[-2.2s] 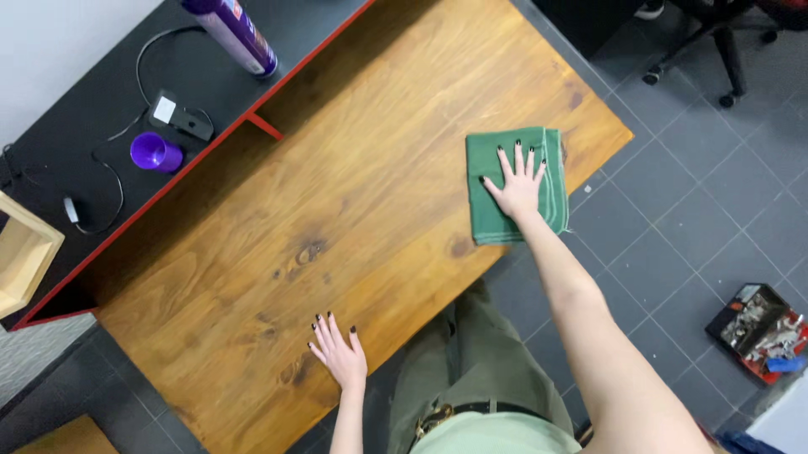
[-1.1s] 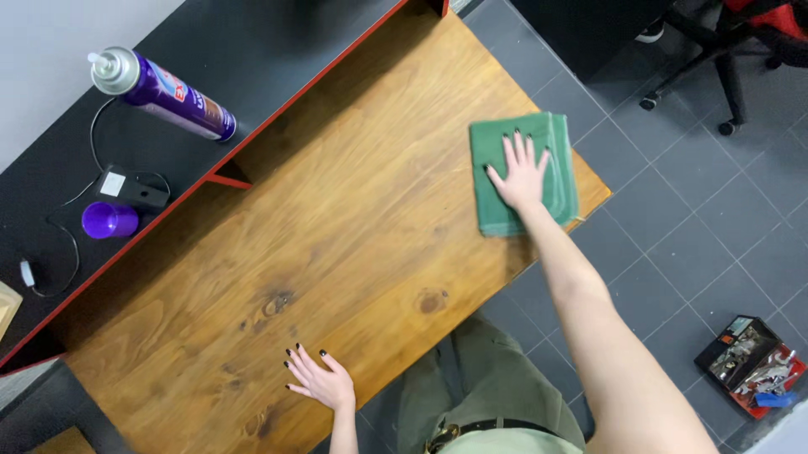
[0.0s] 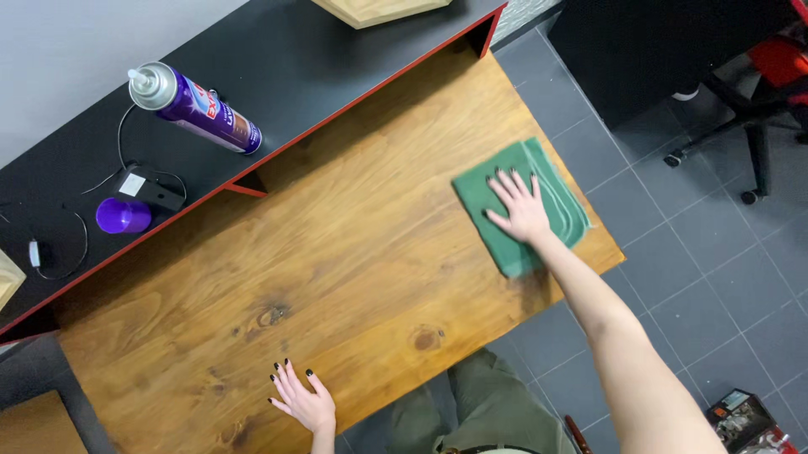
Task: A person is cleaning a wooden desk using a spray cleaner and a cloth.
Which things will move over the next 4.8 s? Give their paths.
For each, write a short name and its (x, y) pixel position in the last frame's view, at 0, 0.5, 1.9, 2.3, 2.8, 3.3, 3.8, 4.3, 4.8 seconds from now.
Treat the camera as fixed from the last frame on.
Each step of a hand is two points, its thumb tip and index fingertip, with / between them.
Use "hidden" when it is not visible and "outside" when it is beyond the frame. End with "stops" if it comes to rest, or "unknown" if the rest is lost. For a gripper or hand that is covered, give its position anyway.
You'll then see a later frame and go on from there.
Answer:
folded green cloth: (520, 207) (433, 214) (430, 279) (458, 219) (355, 205) (415, 293) (357, 216) (328, 312) (404, 309)
right hand: (484, 213)/(487, 180) (404, 222)/(407, 191) (406, 304)/(392, 273) (427, 234)/(421, 201) (330, 213)/(320, 189) (385, 311)/(373, 284) (325, 224)/(321, 196) (298, 332)/(288, 303) (371, 317)/(368, 288)

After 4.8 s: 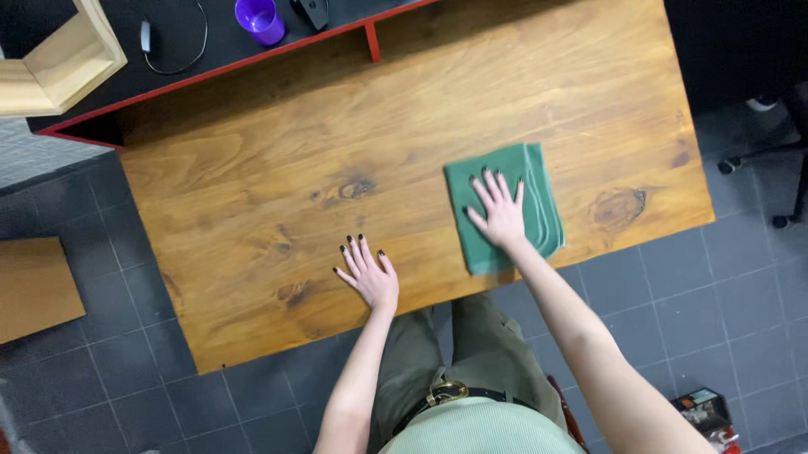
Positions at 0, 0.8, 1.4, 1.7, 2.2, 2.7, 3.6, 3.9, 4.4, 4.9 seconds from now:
folded green cloth: (504, 208) (481, 258) (518, 194) (485, 223) (601, 221) (603, 150) (677, 150) (626, 78) (522, 176) (537, 151)
right hand: (466, 210)/(470, 180) (444, 273)/(442, 244) (478, 203)/(482, 172) (452, 241)/(446, 211) (562, 240)/(564, 208) (567, 131)/(593, 106) (638, 134)/(667, 106) (585, 66)/(610, 36) (485, 190)/(485, 156) (493, 150)/(503, 116)

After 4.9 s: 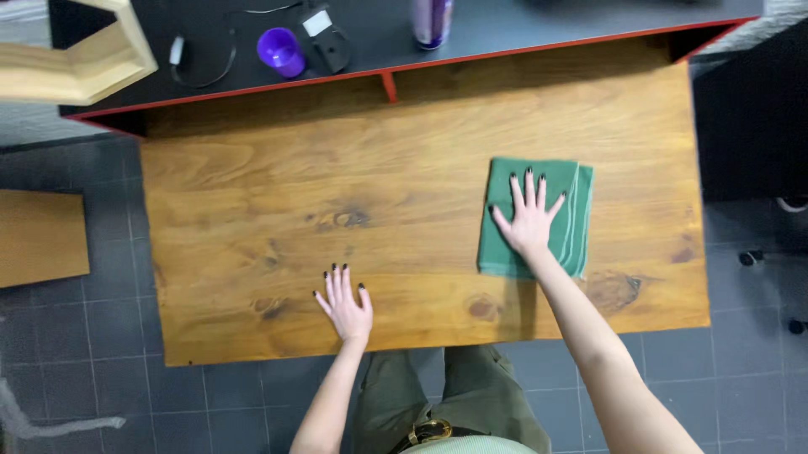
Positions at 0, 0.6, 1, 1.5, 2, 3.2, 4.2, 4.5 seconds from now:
folded green cloth: (537, 218) (391, 204) (445, 285) (415, 211) (341, 298) (300, 280) (279, 190) (274, 258)
left hand: (360, 289)/(346, 266) (360, 288)/(345, 268) (342, 300)/(335, 278) (224, 333)/(210, 316) (212, 325)/(198, 308) stops
right hand: (493, 208)/(510, 177) (353, 212)/(354, 178) (407, 285)/(411, 252) (382, 200)/(395, 172) (311, 321)/(304, 290) (269, 289)/(267, 259) (248, 194)/(249, 161) (246, 272)/(242, 240)

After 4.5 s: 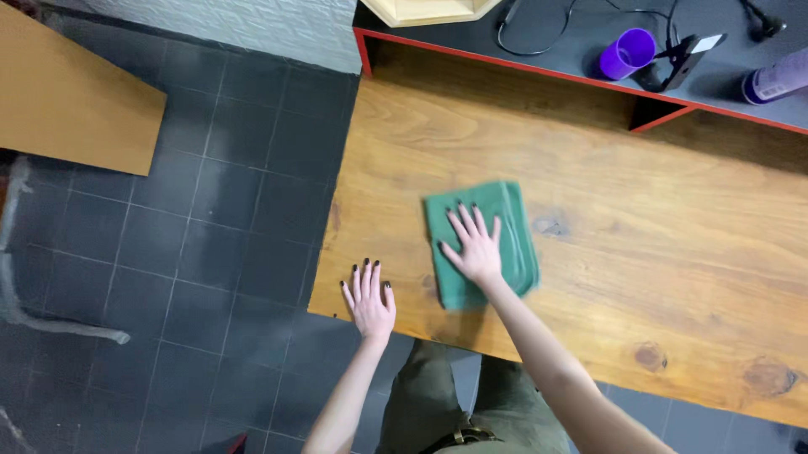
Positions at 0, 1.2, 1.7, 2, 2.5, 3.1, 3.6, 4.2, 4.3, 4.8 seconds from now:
folded green cloth: (481, 243) (400, 193) (453, 185) (405, 159) (408, 222) (406, 264) (362, 300) (529, 307) (515, 305) (377, 297)
left hand: (386, 286)/(379, 264) (389, 289)/(376, 265) (385, 286)/(373, 265) (381, 285)/(369, 264) (381, 294)/(377, 274) (394, 361)/(395, 341) (351, 363)/(341, 344) (329, 322)/(302, 311) (330, 321)/(303, 311) (324, 325)/(306, 312)
right hand: (443, 246)/(451, 214) (364, 208)/(361, 173) (417, 198)/(416, 165) (363, 168)/(365, 135) (377, 245)/(368, 212) (372, 278)/(366, 246) (343, 336)/(318, 316) (490, 304)/(496, 274) (479, 297)/(487, 269) (347, 317)/(338, 286)

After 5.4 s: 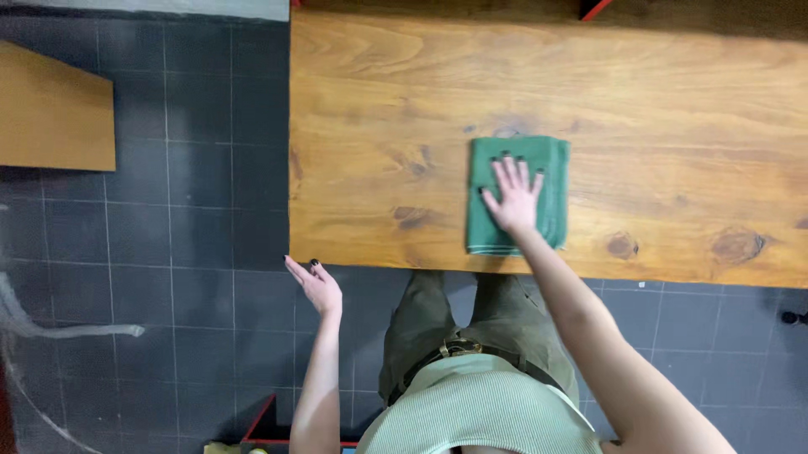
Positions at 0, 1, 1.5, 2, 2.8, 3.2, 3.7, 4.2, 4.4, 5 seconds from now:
folded green cloth: (518, 195) (363, 233) (511, 222) (524, 210) (526, 232) (647, 240) (618, 232) (617, 246) (670, 240) (662, 225)
left hand: (314, 261)/(283, 256) (318, 265)/(290, 257) (320, 260)/(292, 253) (322, 261)/(294, 255) (361, 252)/(336, 242) (481, 242)/(473, 217) (492, 245)/(486, 221) (492, 245)/(486, 220) (496, 242)/(490, 218) (508, 235)/(493, 217)
right hand: (483, 191)/(493, 161) (339, 264)/(319, 242) (475, 238)/(472, 208) (497, 193)/(518, 169) (495, 256)/(483, 229) (608, 235)/(620, 208) (593, 212)/(618, 192) (583, 266)/(574, 240) (632, 250)/(630, 222) (635, 208)/(658, 185)

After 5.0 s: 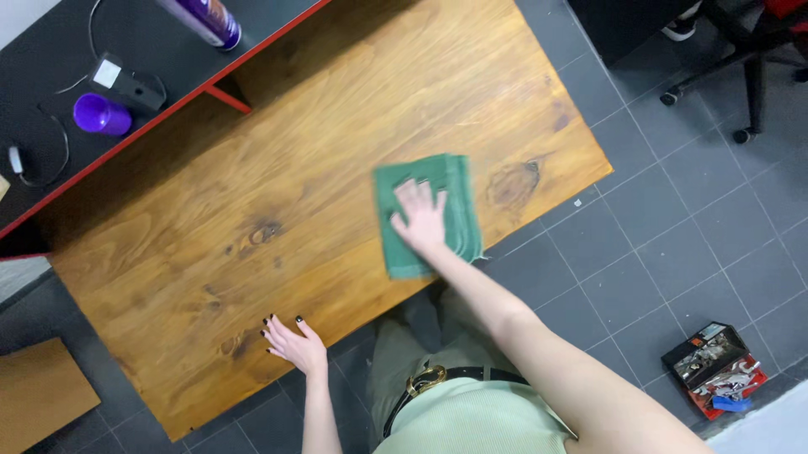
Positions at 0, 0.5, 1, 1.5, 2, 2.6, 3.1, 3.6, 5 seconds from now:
folded green cloth: (428, 216) (479, 207) (548, 146) (411, 196) (531, 121) (423, 108) (437, 153) (495, 48) (448, 78)
right hand: (396, 218)/(397, 188) (459, 244)/(437, 223) (524, 125)/(548, 104) (387, 221)/(371, 195) (492, 136)/(485, 107) (388, 117)/(390, 85) (417, 185)/(396, 165) (456, 46)/(464, 14) (411, 92)/(407, 59)

